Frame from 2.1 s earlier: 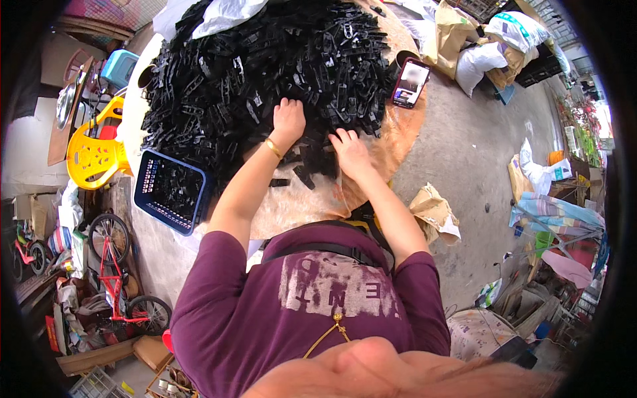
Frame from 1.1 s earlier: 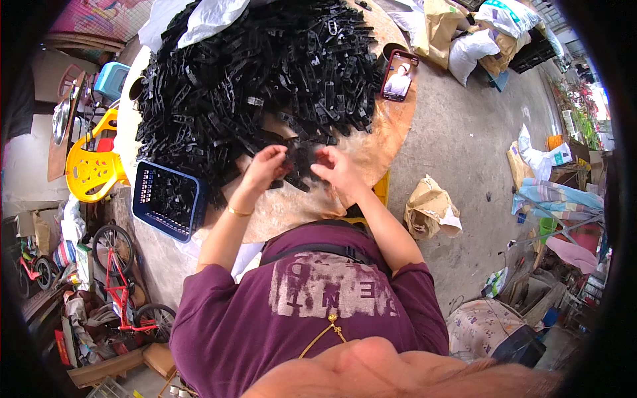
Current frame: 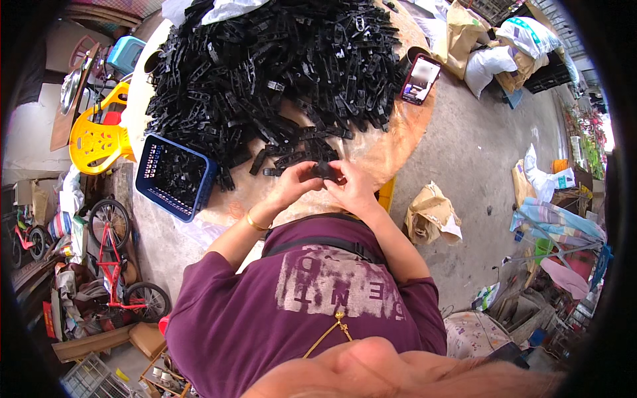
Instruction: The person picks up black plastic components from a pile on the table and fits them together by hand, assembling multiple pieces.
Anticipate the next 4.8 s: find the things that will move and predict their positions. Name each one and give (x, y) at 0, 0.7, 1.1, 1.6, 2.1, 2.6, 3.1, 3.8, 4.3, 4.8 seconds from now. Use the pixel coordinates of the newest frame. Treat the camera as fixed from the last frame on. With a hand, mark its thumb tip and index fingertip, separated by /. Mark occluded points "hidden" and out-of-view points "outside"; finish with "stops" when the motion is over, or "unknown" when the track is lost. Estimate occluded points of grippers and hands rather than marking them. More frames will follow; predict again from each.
black plastic clip half: (317, 172) (310, 177) (321, 181) (363, 206) hidden hidden hidden hidden hidden hidden
black plastic clip half: (332, 173) (320, 180) (327, 186) (364, 210) hidden hidden hidden hidden hidden hidden
black plastic clip half: hidden hidden hidden hidden hidden hidden (304, 99) (339, 211) (339, 220) (323, 227)
black plastic clip half: hidden hidden hidden hidden hidden (338, 159) (341, 177) (350, 216) (351, 227) (334, 238)
left hand: (320, 181)/(323, 169) (315, 182)/(317, 168) (318, 188)/(321, 172) (289, 184)/(276, 158) (313, 165)/(297, 144) (296, 96)/(298, 90) (312, 105)/(309, 104) (333, 213)/(339, 206) (332, 219)/(340, 207) (329, 240)/(333, 220)
right hand: (326, 183)/(333, 164) (325, 189)/(324, 171) (322, 193)/(327, 172) (362, 215)/(365, 204) (332, 155)/(337, 142) (343, 165)/(337, 155) (348, 186)/(343, 173) (354, 221)/(349, 209) (349, 235)/(348, 223) (342, 238)/(336, 228)

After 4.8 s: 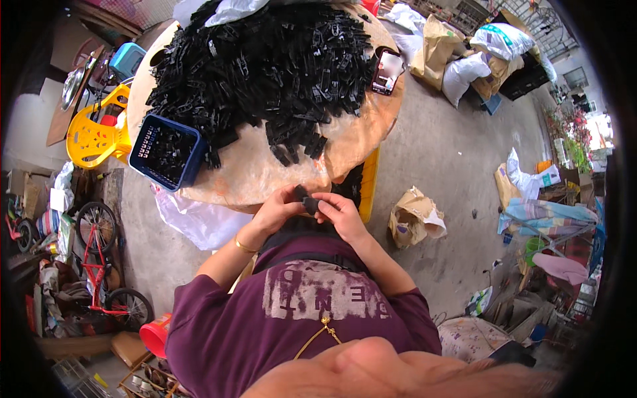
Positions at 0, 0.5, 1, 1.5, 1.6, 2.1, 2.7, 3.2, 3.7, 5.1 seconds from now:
black plastic clip half: (300, 194) (311, 224) (329, 209) (363, 194) (368, 194) hidden hidden hidden hidden hidden
black plastic clip half: (311, 205) (318, 225) (336, 211) (368, 196) (372, 196) hidden hidden hidden hidden hidden
black plastic clip half: hidden hidden hidden hidden hidden hidden hidden hidden (333, 87) (310, 137)
left hand: (306, 206)/(310, 188) (315, 230)/(312, 215) (322, 216)/(319, 204) (285, 210)/(285, 210) (277, 215)/(280, 219) (300, 203)/(303, 202) (281, 201)/(280, 196) (294, 209)/(290, 204) (285, 154)/(289, 147) (281, 134)/(292, 133)
right hand: (319, 204)/(312, 196) (323, 228)/(321, 218) (335, 218)/(331, 200) (364, 199)/(367, 191) (365, 198)/(370, 189) (358, 215)/(361, 207) (364, 198)/(364, 187) (358, 166)/(359, 156) (326, 88)/(339, 82) (319, 133)/(318, 131)

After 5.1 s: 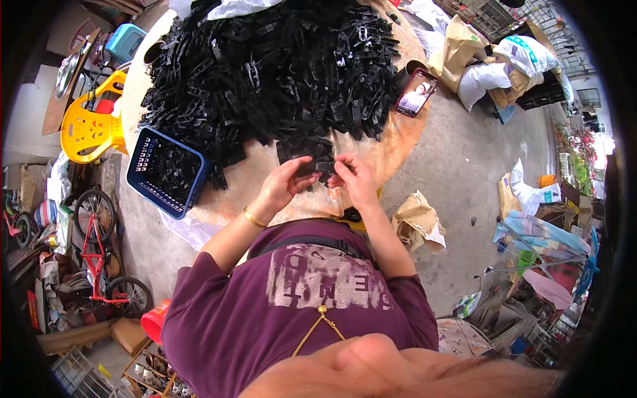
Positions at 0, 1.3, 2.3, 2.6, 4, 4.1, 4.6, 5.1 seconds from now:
black plastic clip half: (307, 169) (306, 185) (354, 202) (364, 204) hidden hidden hidden hidden
black plastic clip half: (326, 167) (315, 191) (356, 206) (366, 208) hidden hidden hidden hidden
left hand: (295, 162)/(307, 159) (304, 196)/(306, 175) (354, 207)/(357, 198) (365, 211)/(368, 203) (323, 95)/(333, 83) (317, 102)/(327, 91) (301, 140)/(301, 117) (300, 151)/(299, 130)
right hand: (337, 164)/(335, 160) (314, 197)/(315, 181) (243, 383)/(203, 383) (248, 375)/(199, 373) (264, 363)/(254, 351) (255, 360)/(245, 350) (276, 356)/(267, 358) (254, 368)/(216, 363)

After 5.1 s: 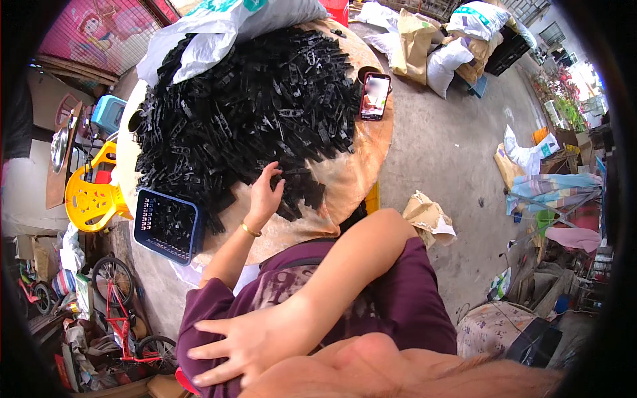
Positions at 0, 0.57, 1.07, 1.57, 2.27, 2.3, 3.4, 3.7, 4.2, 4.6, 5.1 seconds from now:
black plastic clip half: (276, 181) (273, 187) (280, 187) (279, 188) (276, 190) (276, 190) (278, 192) (282, 192) (275, 200) (282, 210) (289, 209)
left hand: (281, 181)/(275, 162) (279, 189)/(273, 172) (285, 189)/(280, 172) (283, 190)/(279, 173) (281, 193)/(276, 175) (282, 192)/(277, 175) (283, 194)/(277, 177) (288, 193)/(283, 176) (280, 202)/(277, 192) (283, 212)/(284, 202) (288, 215)/(288, 201)
right hand: (261, 382)/(225, 380) (325, 345)/(296, 357) (257, 377)/(229, 369) (339, 343)/(314, 356) (318, 349)/(291, 356) (325, 344)/(301, 353) (346, 348)/(320, 353) (312, 269)/(285, 251) (333, 201)/(333, 204) (341, 203)/(334, 194) (327, 202)/(319, 194)

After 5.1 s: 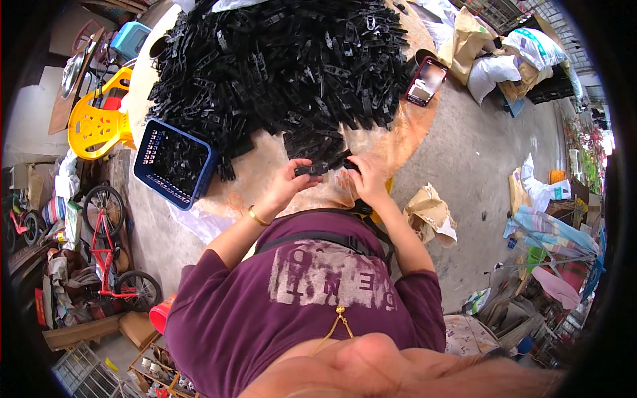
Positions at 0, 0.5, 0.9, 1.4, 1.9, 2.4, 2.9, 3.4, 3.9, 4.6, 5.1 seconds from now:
black plastic clip half: (311, 170) (317, 183) (317, 187) (326, 191) (332, 194) (362, 205) hidden hidden hidden hidden hidden
black plastic clip half: (349, 164) (328, 187) (326, 190) (334, 195) (340, 197) (365, 208) hidden hidden hidden hidden hidden
black plastic clip half: hidden hidden hidden hidden hidden hidden hidden hidden (334, 160) (332, 171) (333, 177)
black plastic clip half: hidden hidden hidden hidden hidden hidden (339, 162) (353, 168) (348, 171) (345, 177) (343, 183)
left hand: (308, 176)/(311, 161) (321, 188)/(326, 174) (324, 193)/(326, 179) (327, 199)/(330, 178) (335, 204)/(341, 182) (323, 151)/(324, 139) (322, 142)/(322, 135) (349, 127)/(353, 124) (333, 154)/(341, 150) (330, 169)/(340, 151) (332, 182)/(336, 167)
right hand: (351, 173)/(346, 162) (331, 184)/(331, 180) (332, 187)/(329, 184) (332, 201)/(333, 182) (341, 204)/(341, 191) (363, 208)/(366, 198) (346, 167)/(341, 159) (348, 174)/(353, 166) (347, 179)/(343, 161) (350, 183)/(342, 171) (344, 190)/(343, 174)

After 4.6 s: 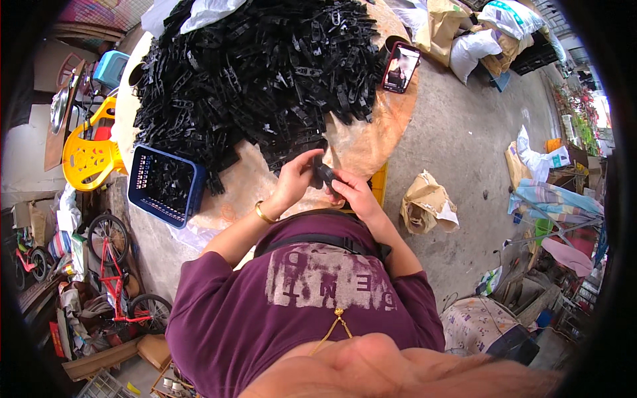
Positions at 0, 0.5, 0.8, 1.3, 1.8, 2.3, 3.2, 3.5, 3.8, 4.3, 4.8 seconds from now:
black plastic clip half: (317, 172) (318, 178) (322, 182) (344, 188) hidden hidden hidden hidden hidden hidden hidden
black plastic clip half: (329, 176) (328, 183) (331, 188) (350, 192) hidden hidden hidden hidden hidden hidden hidden
black plastic clip half: hidden hidden hidden hidden hidden (339, 118) (319, 171) (321, 178) (320, 180) (357, 200) (356, 197)
black plastic clip half: hidden hidden hidden hidden hidden (319, 167) (340, 175) (335, 182) (328, 184) (360, 204) (358, 200)
left hand: (314, 170)/(321, 151) (318, 183)/(320, 168) (321, 189)/(321, 174) (331, 183)/(335, 167) (341, 122)/(344, 118) (334, 122)/(337, 115) (325, 179)/(329, 164) (320, 183)/(324, 168) (317, 189)/(320, 167) (337, 154)/(342, 142) (353, 123)/(358, 117)
right hand: (334, 182)/(326, 171) (330, 189)/(327, 174) (329, 194)/(330, 174) (345, 197)/(349, 188) (348, 182)/(350, 172) (327, 170)/(327, 162) (336, 182)/(339, 168) (332, 187)/(333, 174) (327, 191)/(326, 175) (360, 207)/(364, 197) (358, 203)/(361, 193)

